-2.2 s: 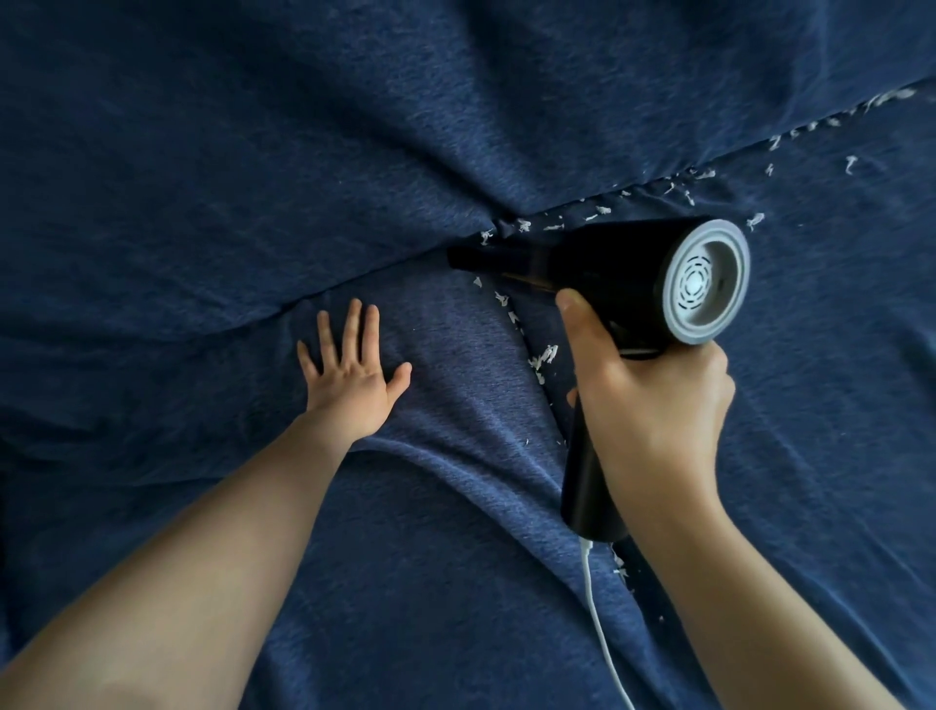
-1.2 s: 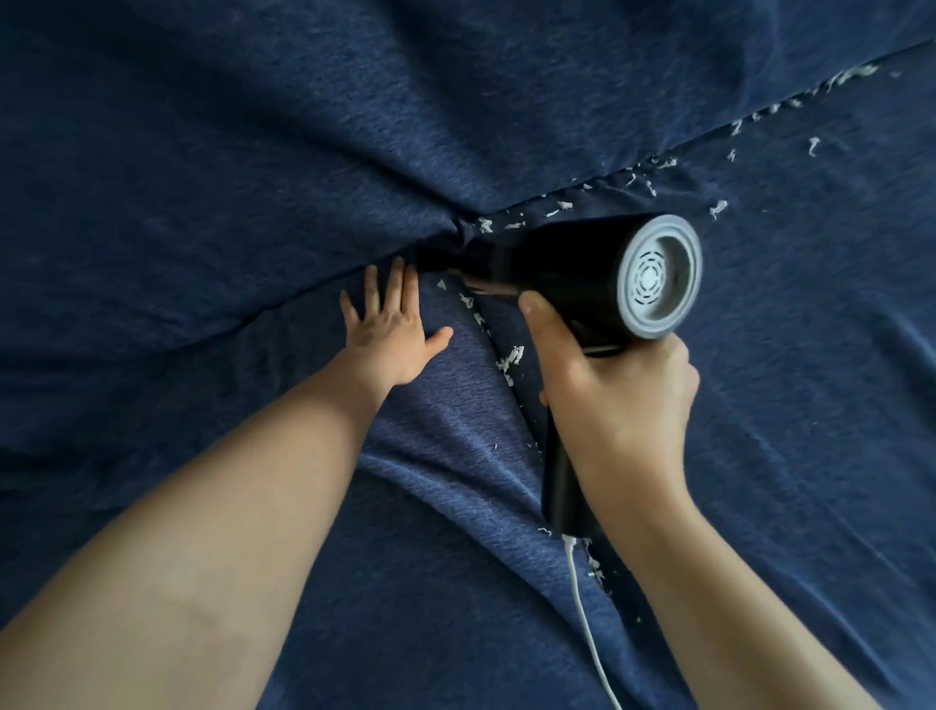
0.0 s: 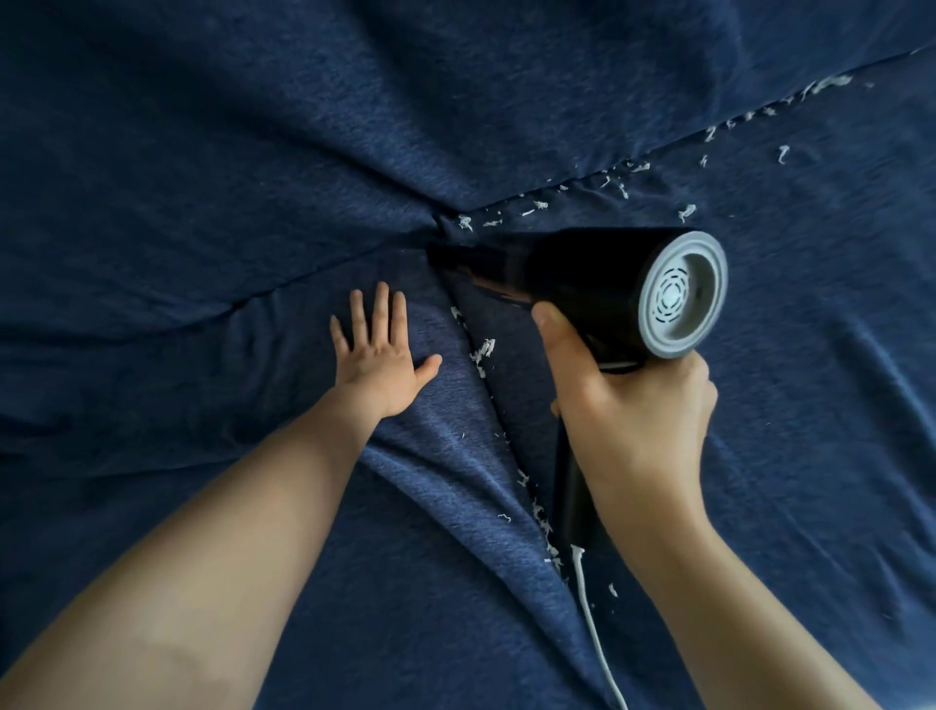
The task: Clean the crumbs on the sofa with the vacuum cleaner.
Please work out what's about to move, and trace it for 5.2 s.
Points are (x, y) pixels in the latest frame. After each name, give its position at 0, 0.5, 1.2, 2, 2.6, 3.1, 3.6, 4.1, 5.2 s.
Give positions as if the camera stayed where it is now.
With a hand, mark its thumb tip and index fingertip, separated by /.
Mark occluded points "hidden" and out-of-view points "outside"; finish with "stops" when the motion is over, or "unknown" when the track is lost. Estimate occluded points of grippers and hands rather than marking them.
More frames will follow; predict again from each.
black handheld vacuum cleaner: (603, 293) (606, 247) (600, 364) (529, 374) (543, 392) (557, 411) (572, 423) (645, 477) (558, 494)
left hand: (439, 351)/(394, 292) (439, 352)/(394, 290) (452, 376)/(426, 317) (443, 383)/(417, 328) (439, 396)/(414, 341) (439, 396)/(414, 342) (439, 397)/(415, 343) (440, 404)/(415, 348) (442, 430)/(417, 366)
right hand: (551, 297)/(573, 324) (570, 252)/(584, 281) (565, 382)/(597, 393) (482, 395)/(556, 399) (490, 422)/(564, 435) (498, 449)/(577, 458) (514, 451)/(593, 479) (584, 515)/(681, 555) (506, 525)/(588, 509)

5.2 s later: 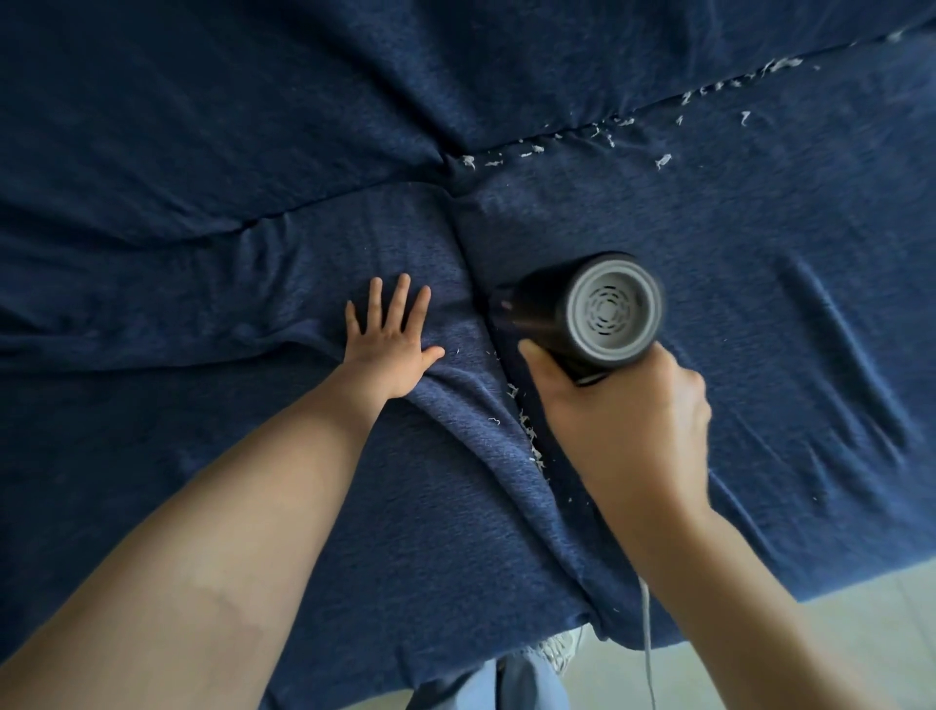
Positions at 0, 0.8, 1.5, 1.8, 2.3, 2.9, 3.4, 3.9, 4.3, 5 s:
black handheld vacuum cleaner: (563, 319) (668, 369) (658, 383) (673, 390) (675, 407) (751, 478) (771, 493) (686, 414) (736, 465) (765, 508)
left hand: (443, 345)/(422, 287) (439, 349)/(423, 296) (448, 366)/(423, 301) (457, 374)/(422, 305) (456, 374)/(424, 310) (476, 405)/(454, 344) (472, 413)/(471, 364) (477, 419)/(473, 368) (478, 419)/(474, 368) (492, 438)/(471, 370)
right hand: (523, 333)/(585, 345) (614, 406)/(658, 431) (618, 413)/(674, 444) (630, 416)/(695, 454) (636, 435)/(697, 469) (706, 524)/(731, 535) (742, 541)/(750, 540) (642, 429)/(688, 458) (708, 503)/(737, 521) (731, 557)/(758, 559)

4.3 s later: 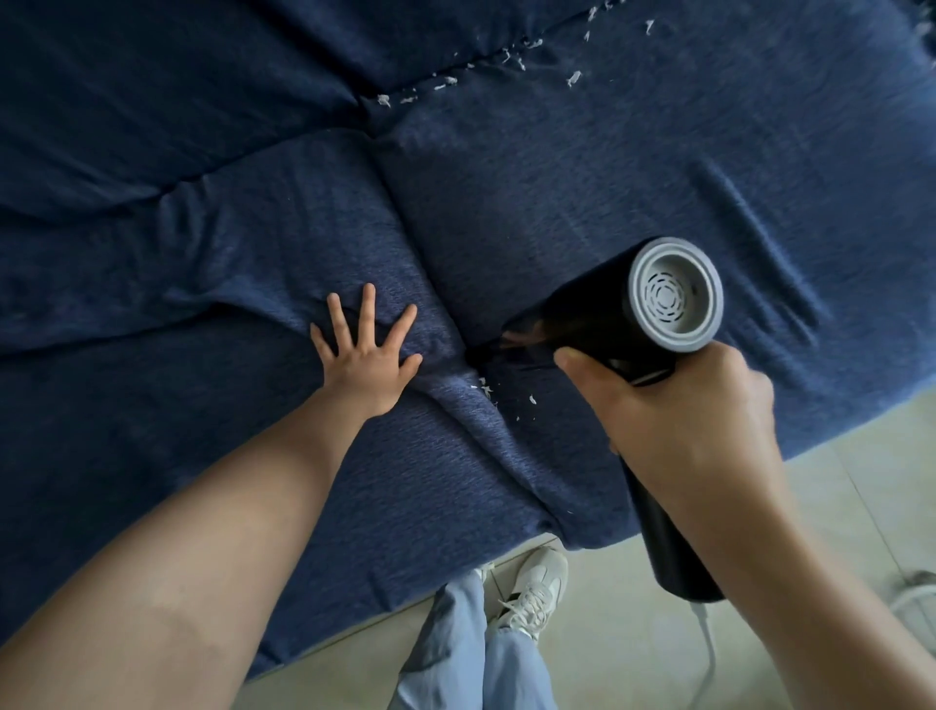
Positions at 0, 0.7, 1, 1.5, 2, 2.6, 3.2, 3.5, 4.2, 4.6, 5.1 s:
black handheld vacuum cleaner: (608, 316) (629, 345) (656, 360) (691, 388) (751, 400) (754, 424) (714, 413) (747, 430) (701, 423) (728, 350) (655, 83)
left hand: (420, 353)/(411, 305) (435, 369)/(408, 307) (435, 368)/(408, 313) (449, 386)/(406, 316) (448, 387)/(408, 318) (465, 402)/(411, 330) (464, 403)/(411, 330) (464, 401)/(421, 340) (463, 401)/(427, 342) (463, 383)/(424, 334) (438, 238)/(392, 198)
right hand: (574, 344)/(625, 377) (591, 382)/(639, 402) (605, 396)/(652, 424) (635, 424)/(683, 462) (688, 438)/(714, 466) (692, 459)/(755, 491) (665, 458)/(724, 461) (693, 480)/(762, 488) (680, 475)/(707, 455) (704, 399)/(719, 389) (610, 103)/(633, 151)

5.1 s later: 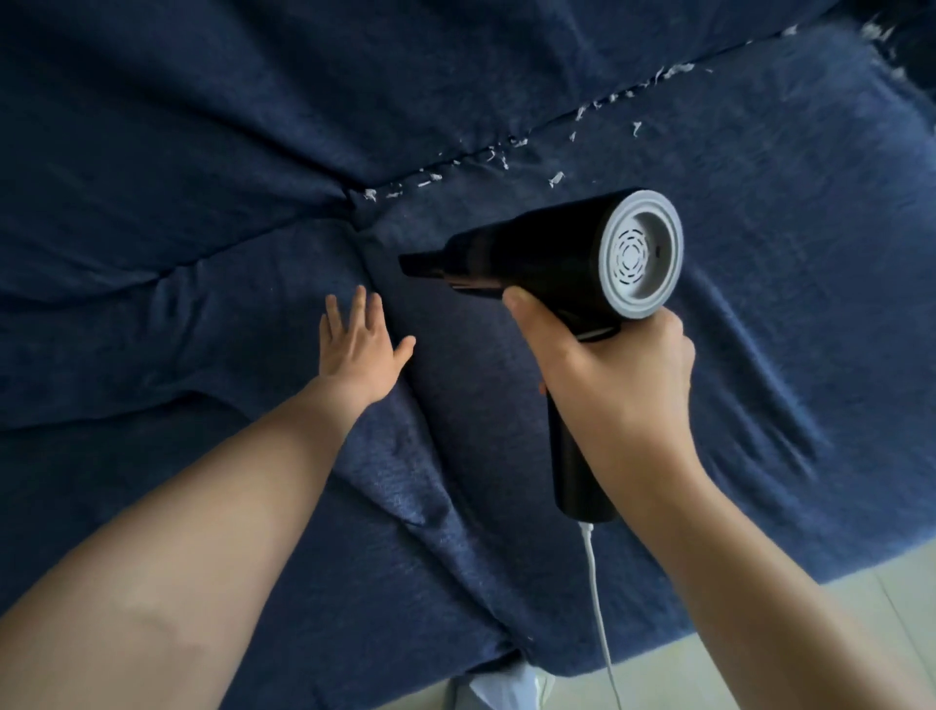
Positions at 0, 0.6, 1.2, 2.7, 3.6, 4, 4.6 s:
black handheld vacuum cleaner: (565, 266) (489, 123) (506, 120) (596, 106) (606, 109) (669, 92) (656, 108)
left hand: (409, 333)/(368, 290) (408, 241)/(356, 202) (408, 245)/(363, 207) (456, 244)/(403, 192) stops
right hand: (515, 287)/(547, 325) (454, 135)/(480, 172) (472, 121)/(492, 170) (554, 113)/(571, 163) (572, 110)/(592, 161) (623, 92)/(632, 149) (614, 112)/(634, 157)

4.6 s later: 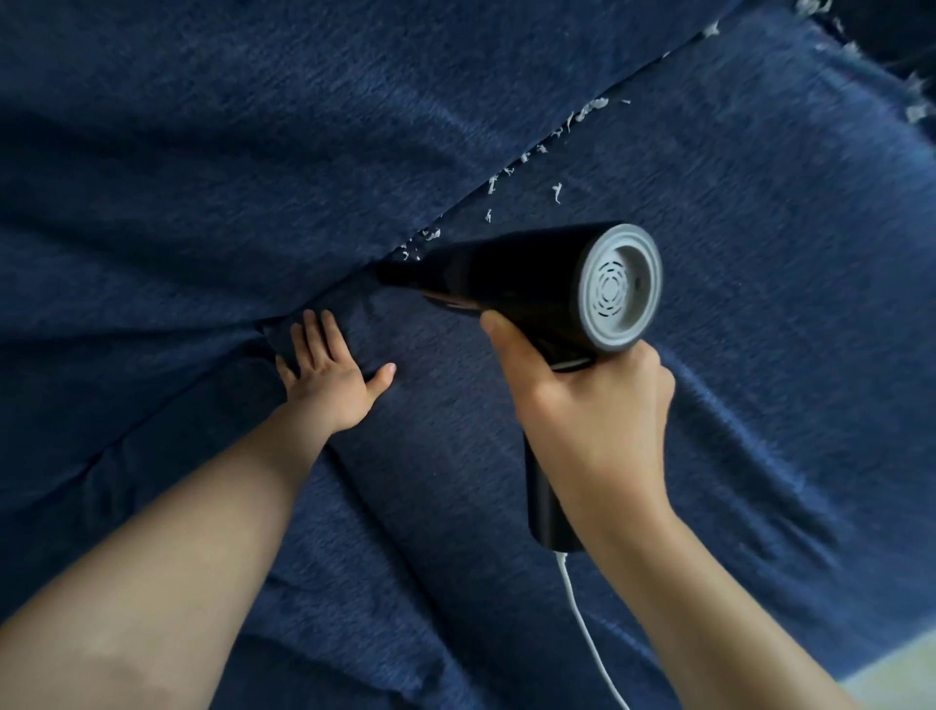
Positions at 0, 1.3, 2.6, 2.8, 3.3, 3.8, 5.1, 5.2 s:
black handheld vacuum cleaner: (544, 290) (659, 243) (640, 253) (603, 234) (627, 214) (629, 216) (915, 134) (844, 130)
left hand: (392, 362)/(319, 313) (439, 334)/(375, 280) (438, 334)/(374, 279) (439, 333)/(375, 278) (440, 333)/(376, 279) (439, 334)/(377, 279) (551, 315)/(460, 265) (551, 317)/(460, 265)
right hand: (493, 307)/(533, 351) (594, 261)/(630, 317) (576, 266)/(607, 324) (551, 250)/(588, 299) (580, 217)/(598, 263) (577, 227)/(595, 283) (851, 165)/(856, 234) (788, 164)/(821, 214)

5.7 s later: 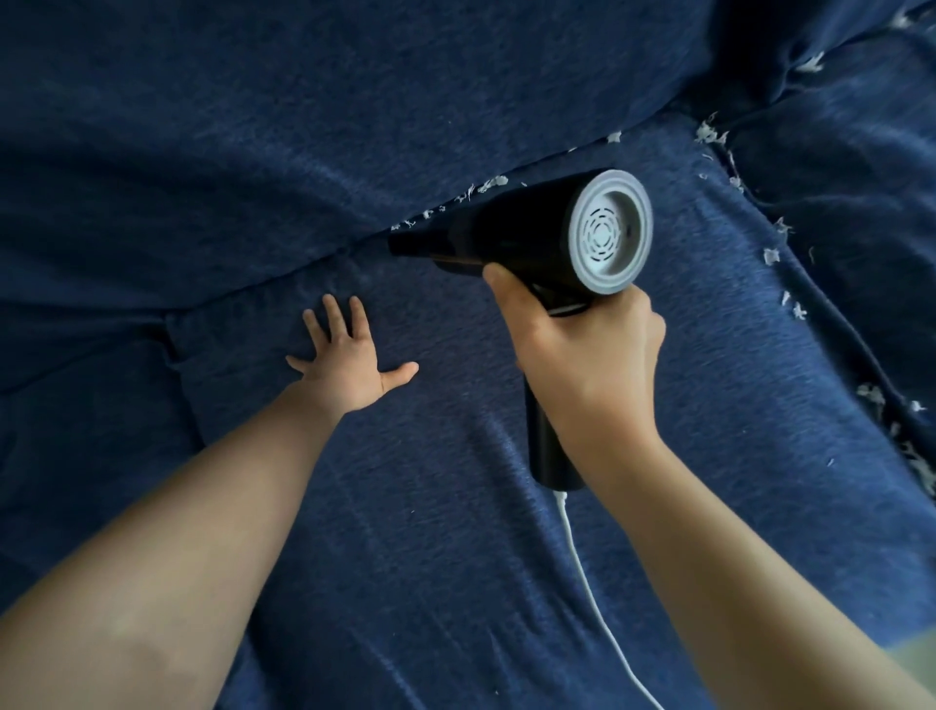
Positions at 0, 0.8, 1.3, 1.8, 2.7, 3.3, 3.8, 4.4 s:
black handheld vacuum cleaner: (538, 240) (529, 225) (537, 218) (608, 212) (620, 219) (689, 217) (739, 188) (737, 143)
left hand: (419, 367)/(351, 300) (431, 294)/(373, 251) (432, 294)/(373, 250) (432, 295)/(373, 250) (432, 297)/(374, 253) (436, 293)/(376, 255) (485, 287)/(404, 255) (505, 280)/(422, 249)
right hand: (495, 258)/(530, 290) (483, 240)/(519, 282) (491, 222)/(514, 269) (549, 214)/(568, 263) (558, 217)/(566, 272) (622, 228)/(629, 282) (685, 200)/(691, 263) (691, 151)/(687, 201)

